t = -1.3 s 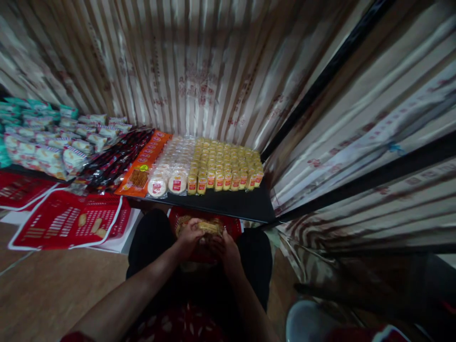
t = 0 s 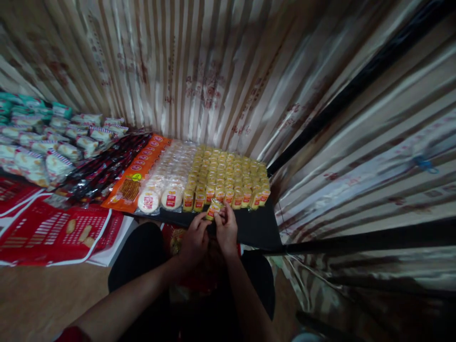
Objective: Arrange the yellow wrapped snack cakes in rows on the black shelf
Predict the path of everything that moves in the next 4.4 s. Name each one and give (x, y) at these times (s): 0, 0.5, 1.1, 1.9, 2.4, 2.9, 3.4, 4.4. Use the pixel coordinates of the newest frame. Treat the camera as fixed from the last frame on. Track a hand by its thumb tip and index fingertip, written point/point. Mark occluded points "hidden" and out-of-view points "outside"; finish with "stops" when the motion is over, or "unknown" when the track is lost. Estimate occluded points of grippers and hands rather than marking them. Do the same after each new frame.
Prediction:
yellow wrapped snack cake: (213, 209) (209, 201) stops
yellow wrapped snack cake: hidden hidden hidden hidden hidden hidden (202, 244) (228, 221)
left hand: (203, 232)/(212, 224) (198, 221)/(206, 213) (202, 224)/(209, 213) (192, 266)/(198, 263) (211, 254)/(212, 257) (204, 251)/(208, 253) (197, 247)/(199, 246) (212, 240)/(213, 234)
right hand: (217, 212)/(223, 201) (214, 205)/(216, 201) (212, 213)/(211, 203) (206, 255)/(205, 247) (205, 254)/(203, 251) (203, 257)/(199, 256) (207, 253)/(208, 248) (227, 228)/(228, 224)

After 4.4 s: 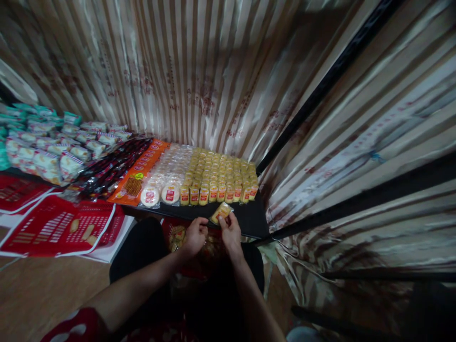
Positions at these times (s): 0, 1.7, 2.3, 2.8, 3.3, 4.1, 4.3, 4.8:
yellow wrapped snack cake: (222, 213) (213, 196) stops
yellow wrapped snack cake: hidden hidden hidden hidden hidden (199, 240) (202, 247) (223, 228)
left hand: (206, 228)/(208, 223) (208, 215)/(214, 205) unknown
right hand: (219, 216)/(221, 213) (219, 200)/(218, 196) (206, 244)/(207, 239) unknown

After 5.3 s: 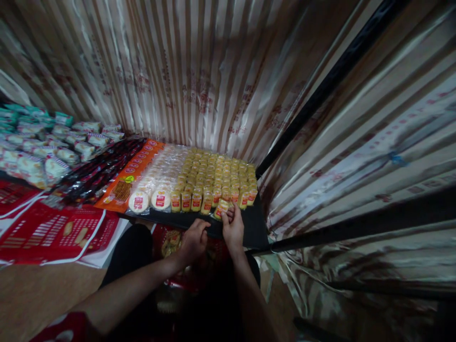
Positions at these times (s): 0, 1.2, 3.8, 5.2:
yellow wrapped snack cake: (222, 209) (216, 200) stops
left hand: (203, 232)/(211, 227) (212, 223)/(218, 211) (198, 250)/(197, 251) (216, 227)/(224, 215)
right hand: (224, 211)/(231, 202) (222, 210)/(217, 205) (196, 244)/(194, 243) (230, 209)/(232, 202)

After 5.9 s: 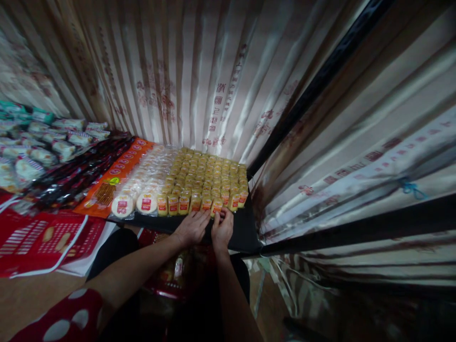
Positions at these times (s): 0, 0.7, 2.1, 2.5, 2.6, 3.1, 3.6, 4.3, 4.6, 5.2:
yellow wrapped snack cake: hidden hidden hidden hidden hidden hidden (181, 257) (207, 249) (211, 242) (232, 226)

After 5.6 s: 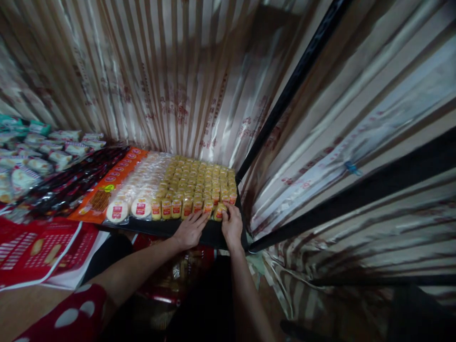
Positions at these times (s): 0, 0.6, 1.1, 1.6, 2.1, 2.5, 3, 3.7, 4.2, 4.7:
yellow wrapped snack cake: (220, 211) (218, 206) (217, 205) stops
left hand: (201, 232)/(210, 220) (203, 231)/(209, 219) (203, 230)/(209, 219) (203, 230)/(210, 217) (204, 229)/(209, 218) (204, 230)/(209, 220) (219, 231)/(223, 217) (218, 231)/(220, 216) stops
right hand: (226, 211)/(223, 204) (219, 211)/(223, 204) (216, 212)/(217, 207) (216, 210)/(216, 205) (217, 207)/(216, 204) (219, 213)/(216, 204) (224, 211)/(221, 205) (223, 206)/(229, 200) (222, 205)/(229, 197) unknown

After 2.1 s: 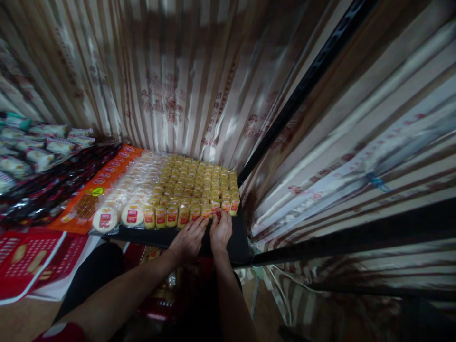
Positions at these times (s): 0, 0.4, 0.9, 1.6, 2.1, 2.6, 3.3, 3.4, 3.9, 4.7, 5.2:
left hand: (202, 239)/(207, 227) (201, 240)/(207, 229) (218, 241)/(223, 225) (218, 241)/(219, 224) (217, 240)/(220, 223) (217, 240)/(218, 225) (217, 240)/(219, 224) (216, 239)/(220, 225) (216, 244)/(221, 227) (230, 236)/(236, 223) (229, 236)/(234, 218)
right hand: (217, 215)/(216, 211) (219, 221)/(215, 211) (224, 219)/(221, 211) (223, 213)/(229, 205) (222, 212)/(230, 202) unknown

